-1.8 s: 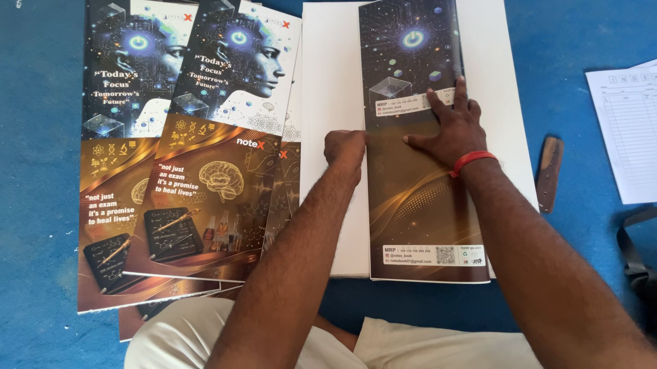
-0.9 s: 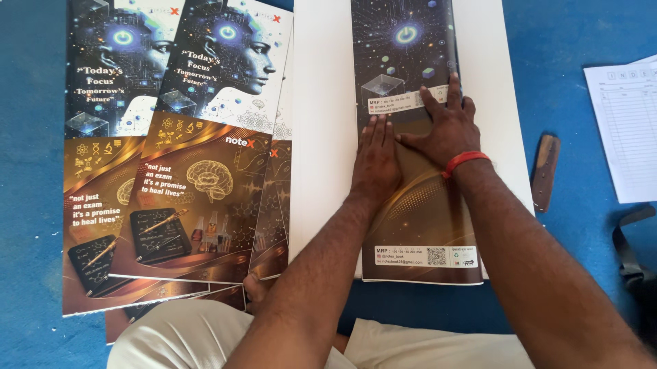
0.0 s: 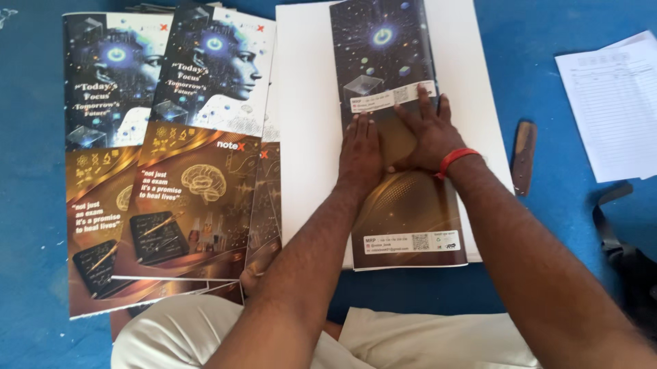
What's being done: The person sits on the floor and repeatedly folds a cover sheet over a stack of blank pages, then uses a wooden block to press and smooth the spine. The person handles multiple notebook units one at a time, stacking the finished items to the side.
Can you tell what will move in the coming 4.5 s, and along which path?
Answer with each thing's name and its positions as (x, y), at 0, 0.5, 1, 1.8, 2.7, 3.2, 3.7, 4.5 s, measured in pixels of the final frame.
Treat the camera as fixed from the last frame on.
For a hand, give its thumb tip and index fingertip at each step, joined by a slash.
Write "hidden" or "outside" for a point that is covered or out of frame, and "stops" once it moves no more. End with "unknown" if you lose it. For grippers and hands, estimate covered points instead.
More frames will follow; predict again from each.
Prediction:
brown wooden block: (524, 158) (524, 158) (524, 158) (524, 158) (524, 158) (524, 158) (524, 158) (518, 140)
left hand: (391, 160)/(371, 119) (375, 133)/(369, 110) (377, 141)/(370, 112) (376, 143)/(370, 114) (370, 137)/(366, 115) (364, 144)/(359, 122) (369, 136)/(367, 114) (373, 137)/(366, 115)
right hand: (395, 170)/(397, 104) (394, 165)/(398, 98) (397, 169)/(401, 99) (395, 169)/(400, 101) (392, 177)/(396, 110) (389, 179)/(394, 112) (389, 176)/(392, 110) (506, 149)/(516, 141)

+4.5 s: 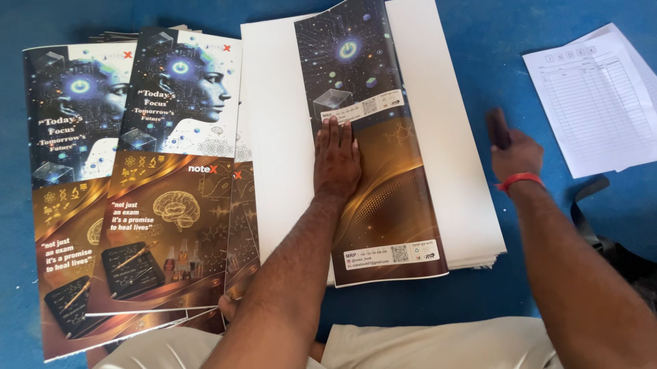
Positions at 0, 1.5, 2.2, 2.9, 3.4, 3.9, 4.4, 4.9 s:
printed notebook cover with pages: (368, 138) (366, 142) (364, 138) (365, 140) (364, 141) (357, 144) (344, 158) (340, 158)
brown wooden block: (501, 135) (411, 153) (422, 184) (434, 225) (441, 253) (453, 265) (418, 169) (400, 141)
left hand: (355, 142)/(346, 120) (352, 143)/(344, 121) (353, 141)/(343, 121) (353, 140)/(342, 119) (353, 140)/(343, 120) (346, 145)/(337, 122) (332, 167)/(326, 140) (329, 167)/(322, 140)
right hand: (492, 144)/(502, 135) (417, 156)/(407, 147) (430, 185)/(417, 172) (445, 226)/(429, 213) (461, 258)/(438, 241) (477, 267)/(456, 253) (409, 192)/(418, 162) (386, 175)/(397, 141)

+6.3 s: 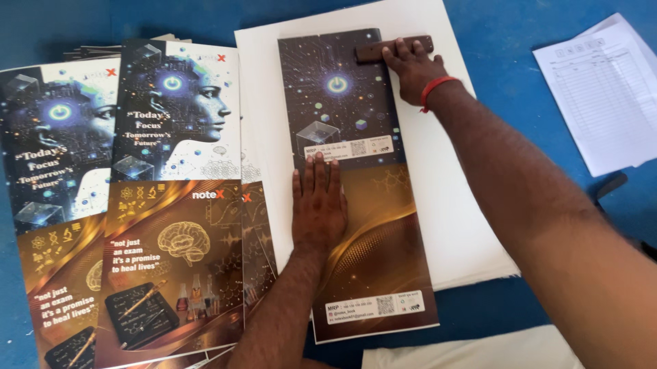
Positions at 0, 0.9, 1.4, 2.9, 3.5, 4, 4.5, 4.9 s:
printed notebook cover with pages: (354, 179) (361, 173) (362, 183) (341, 177) (356, 180) (246, 141) (123, 212) (118, 209)
brown wooden block: (393, 49) (454, 101) (454, 200) (549, 188) stops
left hand: (341, 190)/(332, 161) (345, 183)/(336, 154) (384, 224)/(372, 194) (335, 261)/(328, 242) (319, 239)/(306, 237) (201, 207)/(157, 200) (74, 296)/(51, 319) (191, 211)/(151, 185)
right hand: (410, 80)/(384, 47) (463, 128)/(458, 101) (468, 231)/(489, 214) (438, 261)/(427, 247) (443, 278)/(438, 250) (446, 292)/(434, 278) stops

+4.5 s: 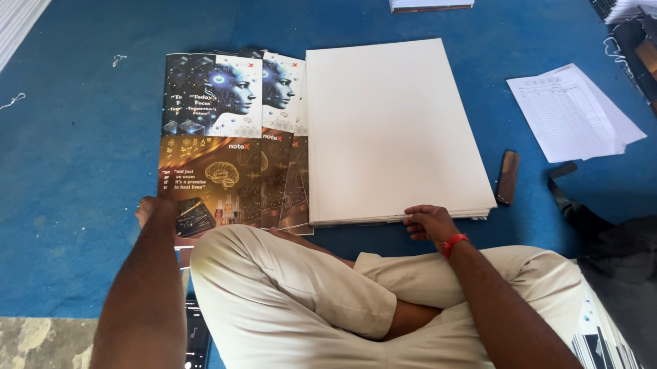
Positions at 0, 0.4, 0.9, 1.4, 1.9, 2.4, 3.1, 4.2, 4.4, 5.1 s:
printed notebook cover with pages: (390, 128) (390, 128) (390, 128) (364, 121) (384, 109) (399, 111) (418, 102) (349, 88) stops
left hand: (175, 188)/(155, 205) (251, 154)/(231, 135) (350, 221)/(355, 188) (346, 205)/(349, 205) (347, 187)/(352, 188) (346, 213)/(358, 214) (351, 166)/(346, 149) (334, 132)/(330, 124) (340, 131)/(337, 126) (339, 125)/(339, 129)
right hand: (412, 216)/(407, 212) (409, 213)/(405, 209) (392, 314)/(393, 300) (416, 314)/(412, 290) (511, 160)/(516, 166) (488, 151)/(491, 156) (488, 127)/(497, 113) (362, 134)/(369, 93) (360, 140)/(365, 100) (360, 147)/(362, 107)

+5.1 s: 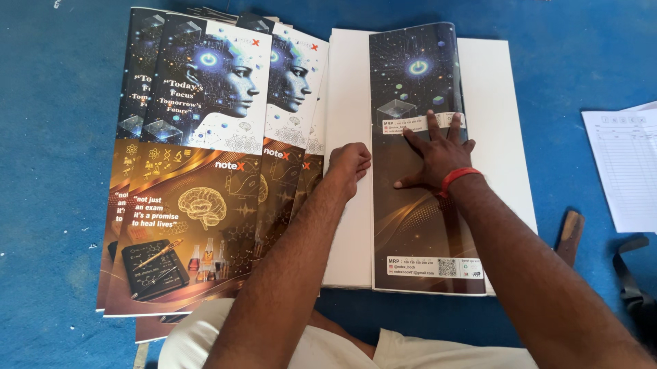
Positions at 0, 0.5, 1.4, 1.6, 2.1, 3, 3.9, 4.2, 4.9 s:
brown wooden block: (568, 242) (568, 242) (568, 242) (568, 242) (568, 242) (568, 242) (460, 136) (446, 141) (458, 168)
printed notebook cover with pages: (423, 154) (422, 154) (418, 157) (418, 156) (416, 155) (415, 155) (412, 156) stops
left hand: (367, 150)/(366, 154) (368, 151)/(366, 155) (363, 165)/(359, 155) (357, 163)/(354, 158) (361, 164)/(354, 156) (385, 168)/(391, 140) (386, 171)/(398, 142) (388, 174)/(396, 141) (382, 172)/(396, 142)
right hand: (396, 194)/(405, 133) (396, 194)/(405, 133) (392, 194)/(400, 133) (391, 195)/(400, 134) (389, 195)/(398, 135) (543, 224)/(566, 196) (459, 146)/(448, 136) (436, 153)/(434, 138) (459, 174)/(448, 163)

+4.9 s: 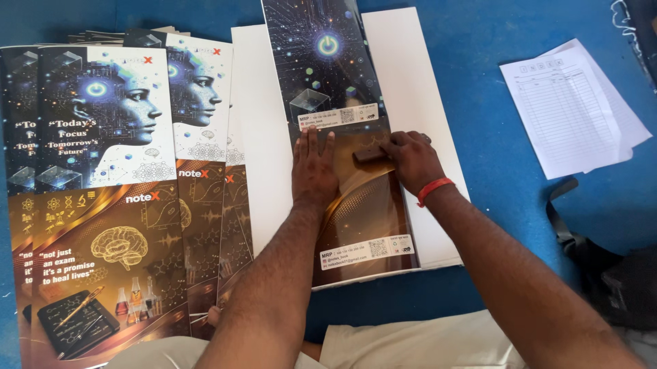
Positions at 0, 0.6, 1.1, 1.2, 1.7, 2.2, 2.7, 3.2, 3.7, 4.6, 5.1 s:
brown wooden block: (390, 149) (398, 171) (402, 189) (403, 194) (411, 225) (414, 252) (419, 292) (449, 213) (404, 189) (382, 142) (381, 120)
printed notebook cover with pages: (346, 144) (344, 143) (346, 143) (345, 143) (346, 142) (344, 143) (341, 143) (333, 163) (321, 169) (316, 168) (315, 168)
left hand: (322, 163)/(329, 131) (321, 163)/(329, 131) (320, 163)/(328, 131) (320, 163)/(329, 131) (321, 161)/(328, 130) (319, 162)/(327, 131) (320, 159)/(326, 131) (302, 192)/(317, 164) (317, 193)/(314, 165) stops
right hand: (395, 154)/(383, 144) (401, 174)/(391, 163) (409, 194)/(393, 182) (411, 201)/(395, 188) (416, 229)/(401, 214) (423, 256)/(404, 240) (430, 291)/(407, 281) (433, 196)/(426, 191) (384, 202)/(386, 177) (386, 174)/(372, 144) (390, 154)/(368, 122)

